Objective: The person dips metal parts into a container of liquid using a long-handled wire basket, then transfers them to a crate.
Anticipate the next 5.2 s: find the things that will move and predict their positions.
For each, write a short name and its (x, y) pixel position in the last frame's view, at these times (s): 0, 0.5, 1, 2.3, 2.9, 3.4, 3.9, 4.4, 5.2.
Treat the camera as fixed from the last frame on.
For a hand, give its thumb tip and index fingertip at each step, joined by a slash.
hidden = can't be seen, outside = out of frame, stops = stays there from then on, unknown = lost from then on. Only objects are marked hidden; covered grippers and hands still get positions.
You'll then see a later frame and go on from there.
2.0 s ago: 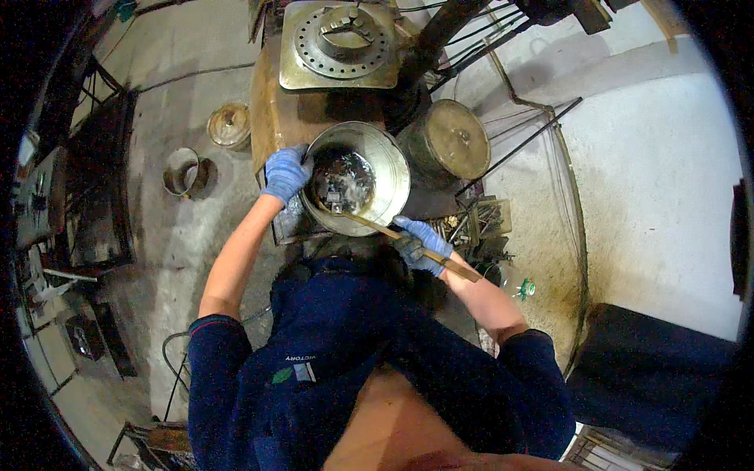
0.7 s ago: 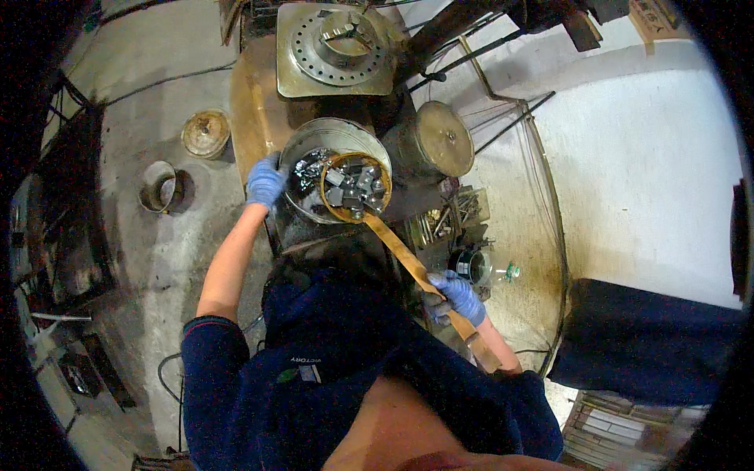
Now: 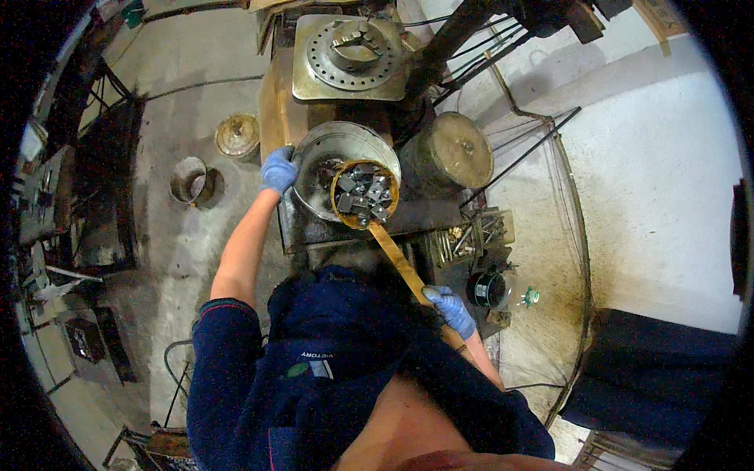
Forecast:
right hand: (425, 290)/(418, 295) (431, 287)/(420, 291) (431, 287)/(421, 290) (435, 286)/(423, 288) (436, 286)/(422, 287) (436, 287)/(423, 287) (436, 286)/(424, 289) (434, 284)/(422, 291) (439, 268)/(426, 286)

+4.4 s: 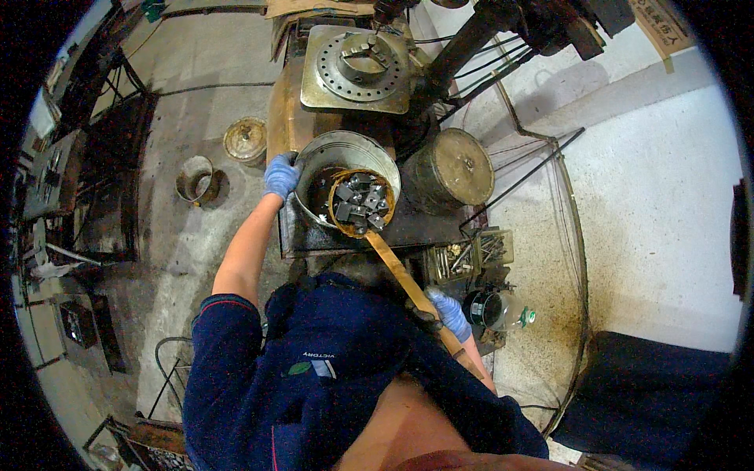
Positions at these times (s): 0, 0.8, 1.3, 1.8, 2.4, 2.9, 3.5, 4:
long-handled woven basket scoop: (377, 240) (374, 241) (390, 207) (389, 213) (392, 206) (398, 202) stops
galvanized metal bucket: (344, 174) (345, 175) (327, 191) stops
batch of small metal blocks: (362, 201) (358, 204) (366, 161) (360, 168) (361, 163) (365, 159) stops
left hand: (303, 159)/(298, 158) (305, 160)/(299, 158) (319, 212)/(319, 199) (427, 250)/(440, 223) (436, 227)/(447, 227) (442, 220)/(457, 225) (447, 218)/(460, 224) (448, 216)/(460, 229)
right hand: (429, 292)/(417, 298) (433, 274)/(420, 291) (476, 253)/(452, 271) (470, 255)/(446, 265) (477, 258)/(446, 275) (483, 258)/(449, 288) (477, 269)/(445, 297) (482, 259)/(451, 289)

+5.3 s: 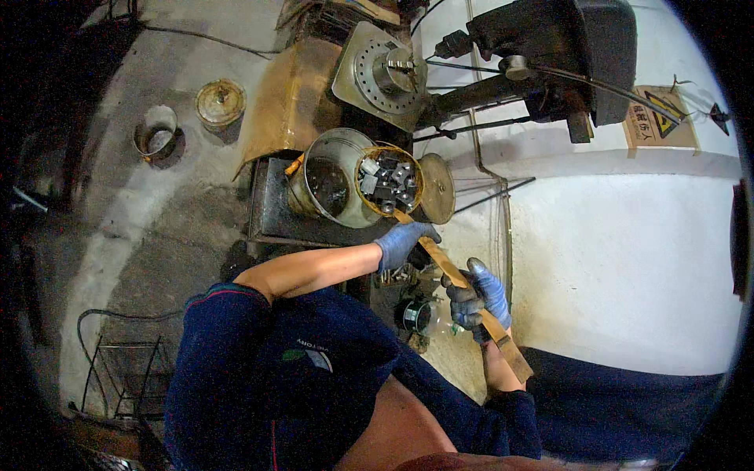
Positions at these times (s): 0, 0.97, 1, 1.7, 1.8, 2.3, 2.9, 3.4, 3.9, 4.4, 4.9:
long-handled woven basket scoop: (403, 219) (306, 184) (274, 189) hidden hidden hidden hidden hidden hidden hidden hidden
batch of small metal blocks: (388, 181) (207, 173) (167, 188) hidden hidden hidden hidden hidden hidden hidden hidden
left hand: (435, 238)/(438, 239) (357, 205)/(364, 192) (335, 205)/(342, 190) (29, 284)/(36, 275) unknown
right hand: (475, 262)/(453, 269) (413, 283)/(384, 306) (392, 283)/(367, 310) unknown

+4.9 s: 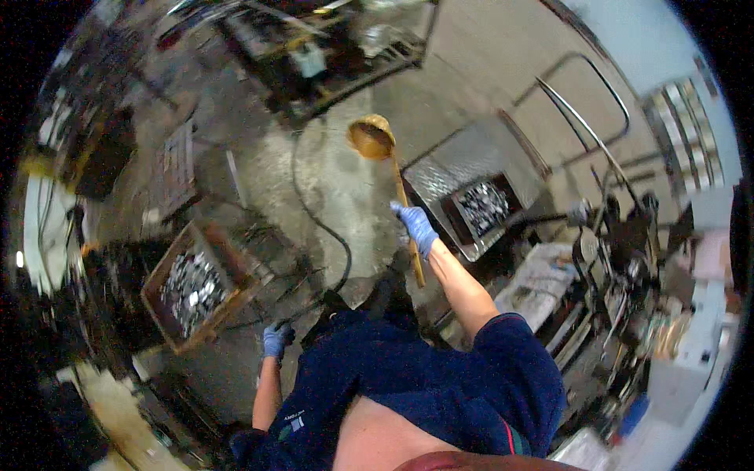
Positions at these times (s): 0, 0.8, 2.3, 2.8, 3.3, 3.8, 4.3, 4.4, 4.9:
long-handled woven basket scoop: (396, 174) (255, 198) (124, 319) (113, 348) (120, 367) (120, 371) (116, 373) (114, 374) (108, 374)
left hand: (287, 324)/(289, 322) (275, 414)/(277, 413) (191, 441)/(191, 438) (107, 396)/(105, 392) (82, 334)/(81, 325) (106, 314)/(106, 307) (96, 304)/(95, 298) (98, 302)/(98, 296) (89, 301)/(87, 292)
right hand: (393, 204)/(397, 217) (271, 217)/(280, 218) (133, 331)/(137, 337) (132, 373)/(138, 381) (133, 393)/(138, 399) (128, 398)/(133, 404) (121, 400)/(126, 406) (119, 399)/(124, 406) (113, 397)/(115, 396)

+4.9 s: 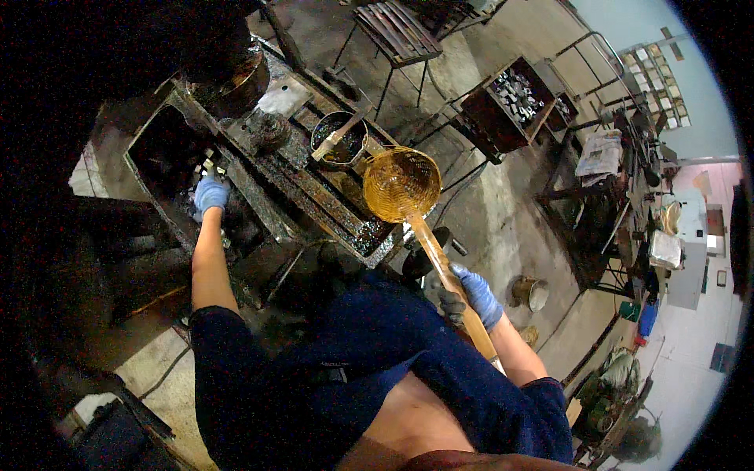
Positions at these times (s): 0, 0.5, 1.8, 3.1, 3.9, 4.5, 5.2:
long-handled woven basket scoop: (422, 231) (406, 245) (404, 241) stops
handful of small metal blocks: (212, 175) (380, 191) (368, 198) (373, 202) hidden hidden hidden
left hand: (223, 181)/(212, 169) (379, 204)/(382, 174) (218, 224)/(216, 218) (257, 158)/(245, 141) (228, 220)/(216, 213) (230, 217)/(212, 214) (222, 206)/(204, 209)
right hand: (458, 267)/(439, 279) (459, 261)/(439, 281) (459, 269)/(441, 289) (462, 251)/(446, 280) (463, 256)/(446, 284) stops

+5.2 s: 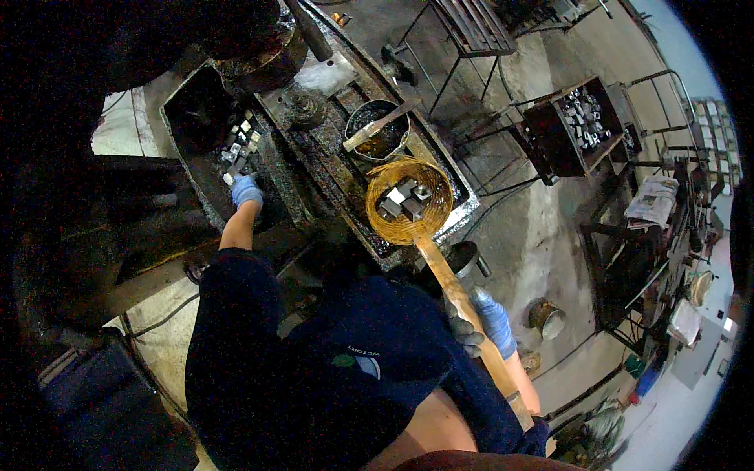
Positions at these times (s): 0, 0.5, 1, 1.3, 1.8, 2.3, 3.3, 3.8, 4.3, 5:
left hand: (255, 169)/(237, 168) (246, 171)/(236, 166) (365, 190)/(355, 174) (247, 160)/(242, 152) (274, 217)/(276, 209) (286, 212)/(275, 203) (279, 226)/(280, 226) (272, 231)/(275, 230) (274, 229)/(280, 226) (272, 220)/(281, 215)
right hand: (480, 288)/(455, 310) (478, 281)/(459, 308) (477, 277)/(454, 305) (481, 278)/(459, 302) (482, 283)/(456, 308) (479, 285)/(453, 308) (472, 291)/(444, 312) (468, 291)/(439, 317) (464, 294)/(432, 315) (461, 290)/(434, 313)

